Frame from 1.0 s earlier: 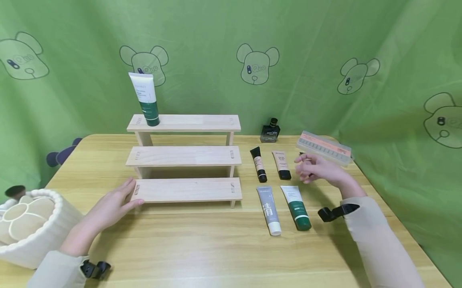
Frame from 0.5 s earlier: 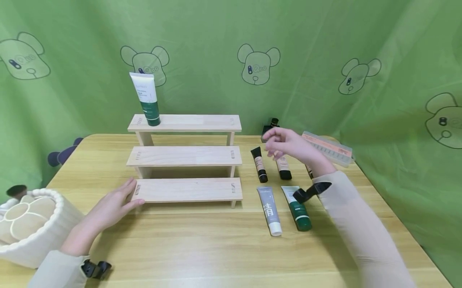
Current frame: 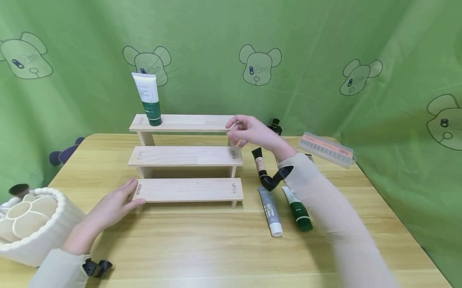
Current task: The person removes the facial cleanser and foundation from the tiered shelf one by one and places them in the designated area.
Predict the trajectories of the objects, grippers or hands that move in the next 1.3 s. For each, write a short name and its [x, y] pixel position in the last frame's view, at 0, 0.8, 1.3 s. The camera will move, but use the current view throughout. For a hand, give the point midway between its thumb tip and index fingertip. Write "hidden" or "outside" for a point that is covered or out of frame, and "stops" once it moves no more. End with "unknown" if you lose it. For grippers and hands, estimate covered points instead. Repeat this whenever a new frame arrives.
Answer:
right hand: [238, 132] [186, 107] [165, 82]

